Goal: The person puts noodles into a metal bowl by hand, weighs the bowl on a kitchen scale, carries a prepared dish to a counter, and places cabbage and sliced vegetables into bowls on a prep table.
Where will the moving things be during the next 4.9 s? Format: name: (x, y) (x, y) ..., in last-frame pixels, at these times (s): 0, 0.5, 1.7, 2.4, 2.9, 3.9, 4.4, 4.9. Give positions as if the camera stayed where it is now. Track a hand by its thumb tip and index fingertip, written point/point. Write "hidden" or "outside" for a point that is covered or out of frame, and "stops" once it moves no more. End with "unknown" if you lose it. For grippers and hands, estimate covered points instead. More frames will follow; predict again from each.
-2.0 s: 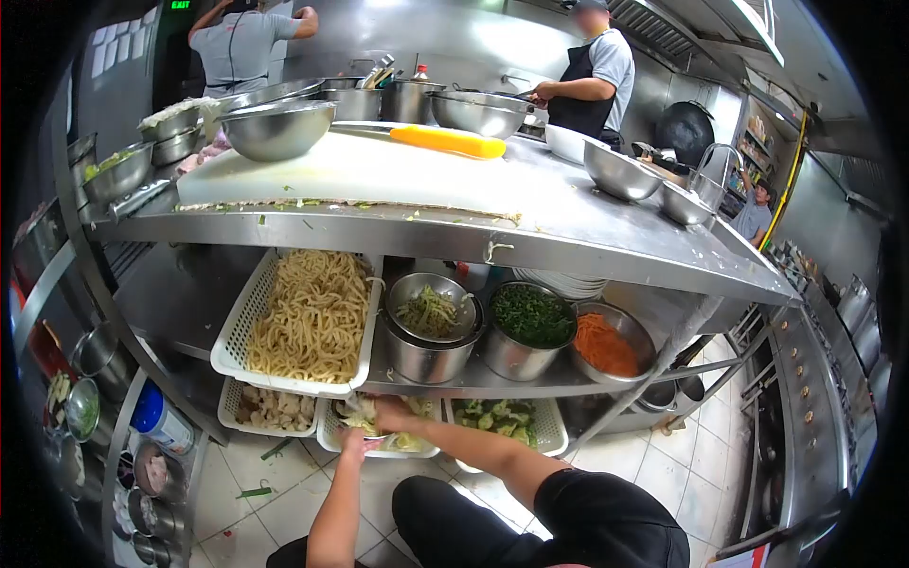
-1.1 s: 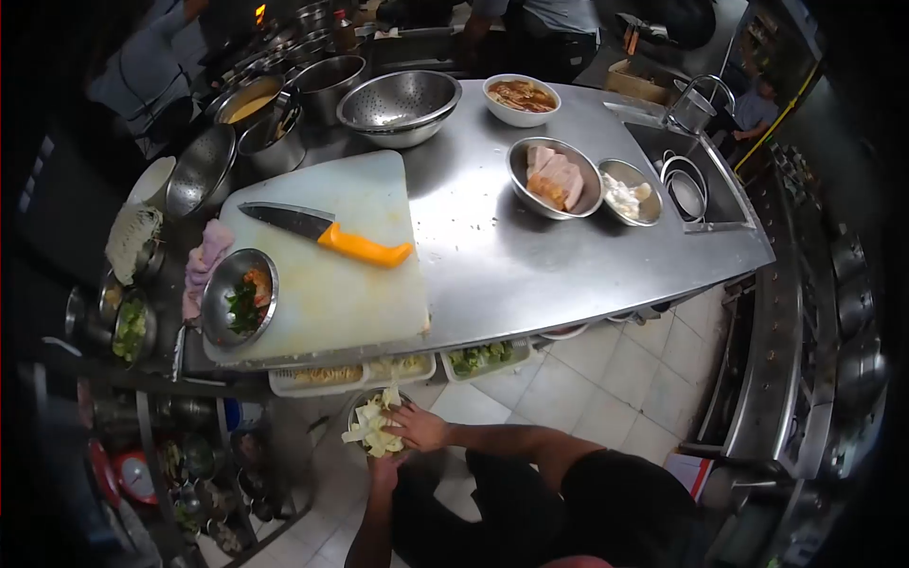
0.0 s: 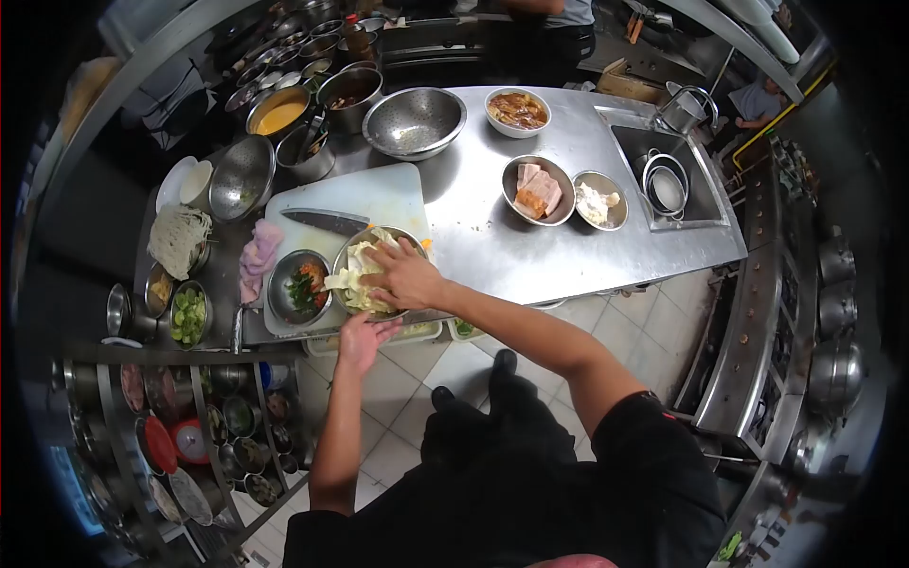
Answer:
left hand: (367, 304)/(379, 297) (369, 296)/(361, 292) (362, 276)/(353, 251) (347, 282)/(338, 261) (346, 286)/(338, 268) (356, 276)/(354, 257) (351, 284)/(347, 266) (351, 285)/(349, 266)
right hand: (375, 294)/(364, 278) (378, 285)/(355, 258) (596, 310)/(588, 305) (605, 356)/(600, 345) (599, 328)/(592, 318) (593, 316)/(584, 303) (590, 320)/(579, 307) (585, 323)/(575, 311)

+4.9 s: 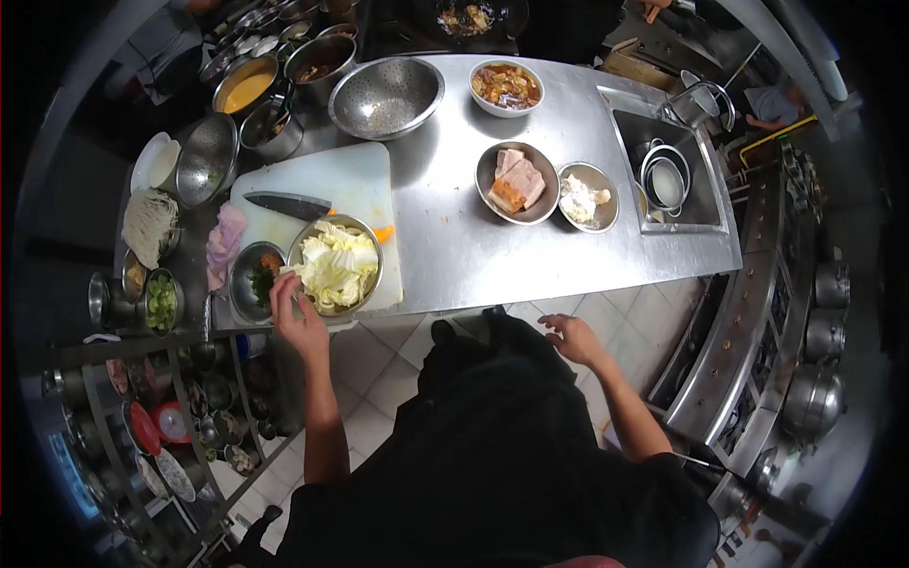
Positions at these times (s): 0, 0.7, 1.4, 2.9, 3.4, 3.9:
left hand: (300, 294)/(297, 275) (284, 300)/(281, 284) (289, 298)/(285, 282) (425, 250)/(421, 230) (439, 249)/(435, 229) (442, 236)/(437, 215)
right hand: (553, 334)/(544, 319) (548, 330)/(540, 315) (551, 335)/(542, 318) (586, 278)/(573, 261) (585, 275)/(572, 259) (586, 269)/(573, 253)

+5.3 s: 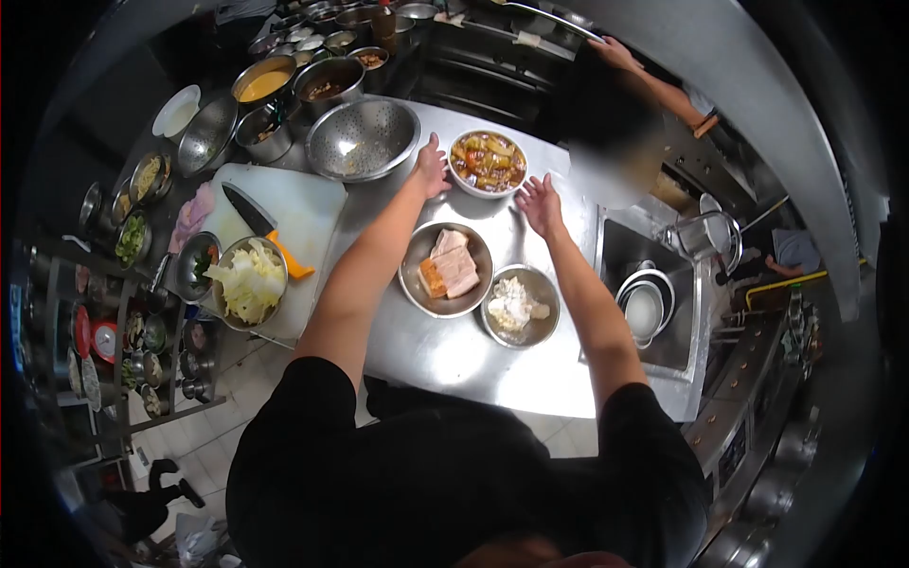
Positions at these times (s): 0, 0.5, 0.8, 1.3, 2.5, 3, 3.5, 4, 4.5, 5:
white bowl of stew: (487, 163) (491, 153) (455, 151) (209, 454) outside outside outside hidden hidden hidden
left hand: (432, 129)/(444, 151) (445, 113)/(471, 133) (373, 114)/(417, 136) (170, 471)/(185, 445) outside outside outside (115, 522)/(114, 509) (155, 484)/(163, 477) (175, 305)/(189, 300)
right hand: (550, 171)/(528, 172) (549, 146)/(518, 144) (534, 133)/(497, 135) (226, 413)/(223, 403) (138, 560)/(148, 563) (147, 567)/outside outside (151, 504)/(154, 504) (228, 490)/(228, 480) (241, 428)/(243, 417)

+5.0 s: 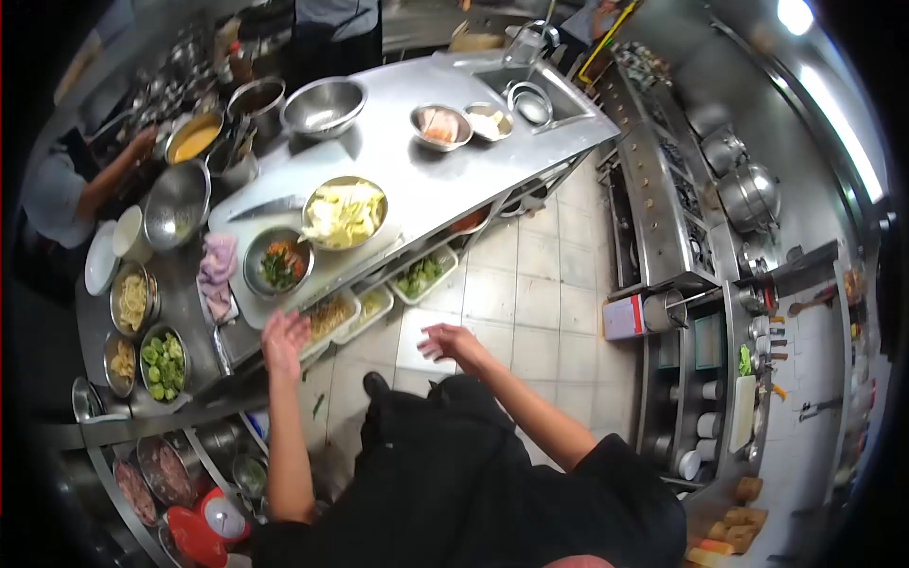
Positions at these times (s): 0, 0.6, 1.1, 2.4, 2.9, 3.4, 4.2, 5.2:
metal bowl of cabbage: (344, 214) (342, 212) (353, 206) (433, 331) (384, 379) (373, 382) (356, 497) (348, 496)
handful of cabbage leaves: hidden hidden hidden hidden (365, 307) (358, 340) (364, 494) hidden
left hand: (279, 313)/(283, 307) (307, 282)/(305, 278) (347, 199)/(345, 183) (410, 361)/(412, 359) (396, 393)/(395, 392) (386, 392)/(383, 390) (382, 493)/(378, 489) (372, 487)/(368, 488)
right hand: (436, 328)/(425, 327) (369, 229)/(360, 229) (381, 215)/(368, 216) (462, 309)/(447, 311) (368, 313)/(359, 306) (359, 343)/(356, 341) (385, 492)/(361, 506) (279, 495)/(278, 497)

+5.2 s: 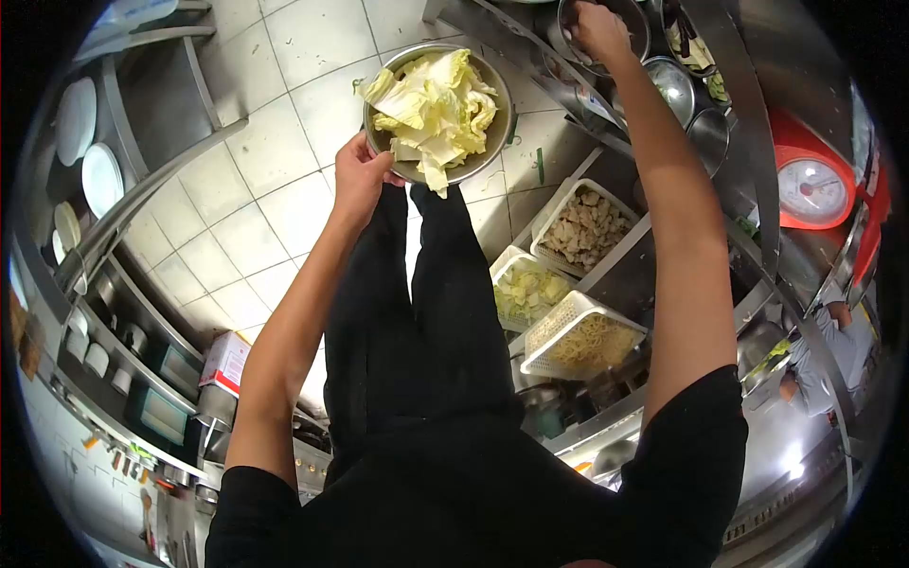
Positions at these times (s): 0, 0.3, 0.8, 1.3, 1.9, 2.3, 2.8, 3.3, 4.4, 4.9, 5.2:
metal bowl of cabbage: (438, 114) (450, 114) (451, 112) (438, 109) (438, 105) (449, 122) (543, 415) (529, 477) (556, 472) stops
handful of carrot strips: hidden hidden hidden hidden hidden hidden hidden hidden hidden (412, 450) (544, 489)
pale vegetable slices: hidden (588, 24) (570, 34) (497, 128) (498, 121) hidden hidden hidden hidden hidden hidden
handful of mushroom pieces: hidden hidden hidden hidden (516, 8) (494, 151) hidden hidden hidden hidden hidden
left hand: (392, 153)/(398, 137) (395, 150)/(402, 137) (393, 149)/(389, 148) (383, 149)/(385, 139) (387, 143)/(393, 126) (389, 156)/(383, 154) (508, 442)/(522, 422) (528, 490)/(535, 486) (552, 503)/(559, 501) (609, 487)/(619, 489) (629, 435)/(633, 428)
right hand: (583, 24)/(582, 14) (591, 28)/(588, 8) (558, 46)/(568, 37) outside outside (475, 151)/(501, 140) (529, 498)/(543, 492) (436, 433)/(438, 432) (436, 417)/(433, 415) (423, 465)/(425, 455) (532, 511)/(540, 509)

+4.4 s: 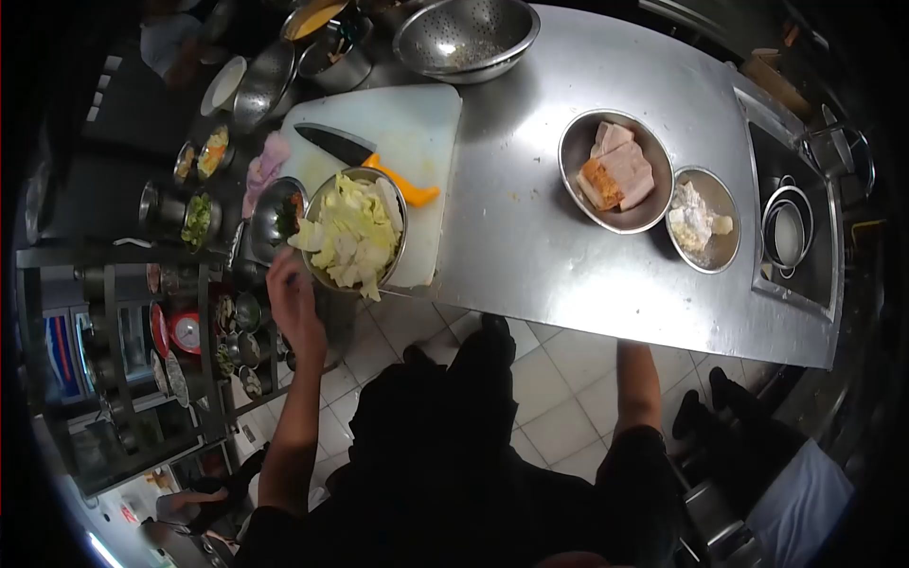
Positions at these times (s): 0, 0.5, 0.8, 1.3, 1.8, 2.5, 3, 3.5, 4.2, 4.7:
metal bowl of cabbage: (354, 230) (354, 230) (354, 230) (354, 230) (354, 230) (354, 230) (354, 230) (354, 230) (295, 264) (221, 314)
metal bowl of chopped herbs and chili: (280, 217) (280, 217) (280, 217) (264, 227) (218, 249) (194, 231) (598, 60) (623, 64) (623, 64) hidden
white oval serving dish: hidden hidden hidden hidden hidden outside (706, 98) (694, 80) (493, 134) hidden
handful of carrot strips: hidden (539, 390) (366, 242) (351, 236) (351, 236) (351, 236) (351, 236) (351, 236) (289, 258) (220, 313)
left hand: (306, 274)/(303, 259) (235, 272)/(228, 260) (261, 238)/(262, 236) (256, 241)/(252, 240) (217, 267)/(215, 261) (188, 244)/(188, 240) (555, 55)/(559, 57) (581, 66)/(574, 75) (256, 417)/(255, 412) (241, 383)/(240, 371)
right hand: (632, 286)/(640, 288) (532, 388)/(532, 377) (352, 274)/(349, 256) (298, 243)/(279, 216) unknown

